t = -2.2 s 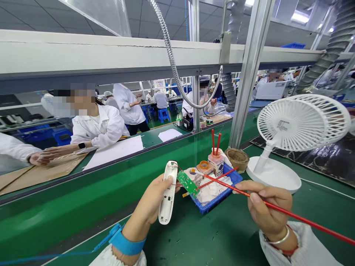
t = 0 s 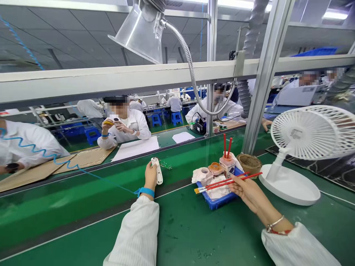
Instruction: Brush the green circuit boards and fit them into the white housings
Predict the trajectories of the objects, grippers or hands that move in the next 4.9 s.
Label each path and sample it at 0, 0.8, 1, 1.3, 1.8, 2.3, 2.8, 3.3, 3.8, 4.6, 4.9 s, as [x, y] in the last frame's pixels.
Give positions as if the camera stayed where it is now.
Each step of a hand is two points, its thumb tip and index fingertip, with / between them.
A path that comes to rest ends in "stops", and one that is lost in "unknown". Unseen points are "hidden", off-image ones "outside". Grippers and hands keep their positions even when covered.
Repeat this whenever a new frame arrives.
white housing with wired green circuit board: [157, 171] [175, 186] [178, 188] [173, 188] [170, 185] [177, 186] [177, 189] [184, 192] [193, 196] [190, 210] [191, 207]
long red-handled brush: [230, 182] [248, 193] stops
left hand: [156, 162]/[154, 160] [175, 179]/[170, 163] [174, 193]/[170, 168] [167, 199]/[188, 186] [165, 199]/[182, 182] [170, 200]/[188, 184] [176, 205]/[189, 175] [181, 207]/[196, 180] [191, 204]/[200, 178] [190, 194]/[193, 177] [185, 206]/[203, 206]
right hand: [228, 175]/[232, 179] [207, 176]/[198, 177] [201, 190]/[185, 184] [202, 206]/[188, 189] [191, 212]/[187, 180] [194, 207]/[189, 177] [193, 206]/[193, 179] [192, 210]/[197, 187] [194, 204]/[196, 181] [202, 186]/[196, 170] [204, 182]/[196, 172]

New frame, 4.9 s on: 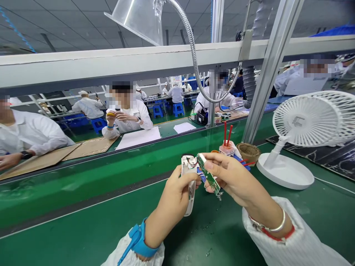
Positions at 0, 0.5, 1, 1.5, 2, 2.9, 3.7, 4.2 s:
white housing with wired green circuit board: [190, 185] [188, 186] [191, 190] [195, 195] [195, 193] [194, 190] [194, 188] [190, 191]
left hand: [184, 186]/[200, 185] [187, 175]/[191, 170] [185, 168]/[182, 154] [190, 171]/[186, 157] [190, 171]/[184, 157] [190, 172]/[183, 156] [189, 173]/[182, 156] [185, 171]/[178, 157]
right hand: [202, 163]/[195, 156] [196, 171]/[195, 153] [200, 177]/[194, 154] [199, 179]/[190, 162] [201, 178]/[192, 162] [200, 178]/[193, 162] [202, 178]/[192, 163] [200, 183]/[190, 168]

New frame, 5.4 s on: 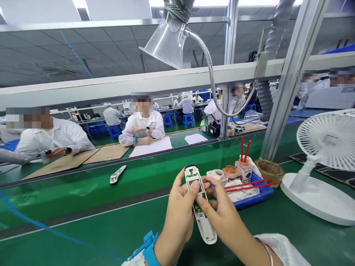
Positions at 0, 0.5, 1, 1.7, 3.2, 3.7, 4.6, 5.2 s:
white housing with wired green circuit board: [200, 205] [200, 204] [202, 201] [196, 190] [208, 202] [213, 209] [209, 208] [198, 203]
left hand: [199, 179]/[193, 170] [200, 178]/[202, 177] [198, 178]/[195, 165] [191, 182]/[186, 165] [203, 188]/[201, 170] [204, 186]/[204, 171] [210, 188]/[206, 173] [193, 176]/[194, 172]
right hand: [200, 195]/[201, 179] [196, 194]/[192, 191] [205, 195]/[200, 176] [207, 197]/[206, 179] [216, 195]/[209, 188] [214, 193]/[209, 185] [211, 193]/[211, 177] [198, 200]/[192, 191]

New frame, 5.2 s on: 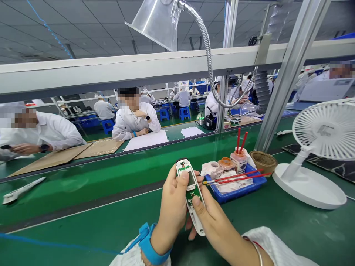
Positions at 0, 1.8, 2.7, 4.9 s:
white housing with wired green circuit board: [192, 197] [160, 166] [60, 190] [60, 190]
left hand: [187, 169]/[189, 165] [163, 154]/[163, 156] [192, 184]/[190, 195] unknown
right hand: [193, 193]/[187, 183] [189, 238]/[191, 241] [243, 176]/[239, 177] [248, 179]/[238, 176]

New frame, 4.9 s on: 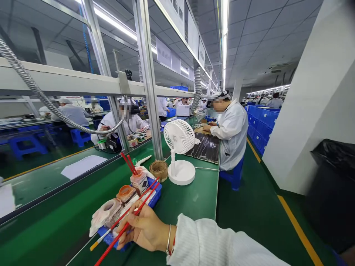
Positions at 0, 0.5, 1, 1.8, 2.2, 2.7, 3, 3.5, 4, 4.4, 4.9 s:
long red-handled brush: [128, 225] [125, 235] [122, 247] [141, 217] [142, 219] [127, 230] [116, 239] [83, 264] outside [111, 244] [128, 236]
white housing with wired green circuit board: [144, 160] [144, 160] [144, 160] [113, 176] [19, 246] hidden hidden hidden hidden hidden outside
right hand: [133, 215]/[131, 211] [129, 217]/[132, 217] [129, 220]/[134, 219] [140, 201]/[144, 208] [141, 202]/[145, 208] unknown

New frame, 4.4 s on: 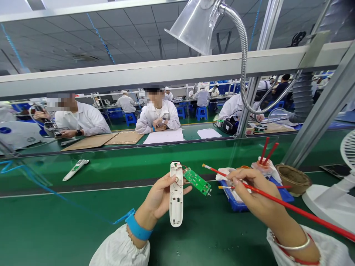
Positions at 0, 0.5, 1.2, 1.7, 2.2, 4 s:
long red-handled brush: [275, 199] [257, 203] [249, 219] [310, 222] [301, 230] [299, 213]
white housing with wired green circuit board: [176, 194] [186, 153] [185, 153] [185, 153] hidden hidden
left hand: [176, 176]/[180, 170] [184, 144]/[186, 145] [187, 171]/[187, 183] [186, 186]/[188, 191] [173, 180]/[180, 189] [188, 183]/[184, 197]
right hand: [237, 180]/[236, 179] [248, 197]/[249, 193] [242, 212]/[237, 205] [276, 196]/[272, 189] [272, 201]/[274, 200] [272, 198]/[269, 199]

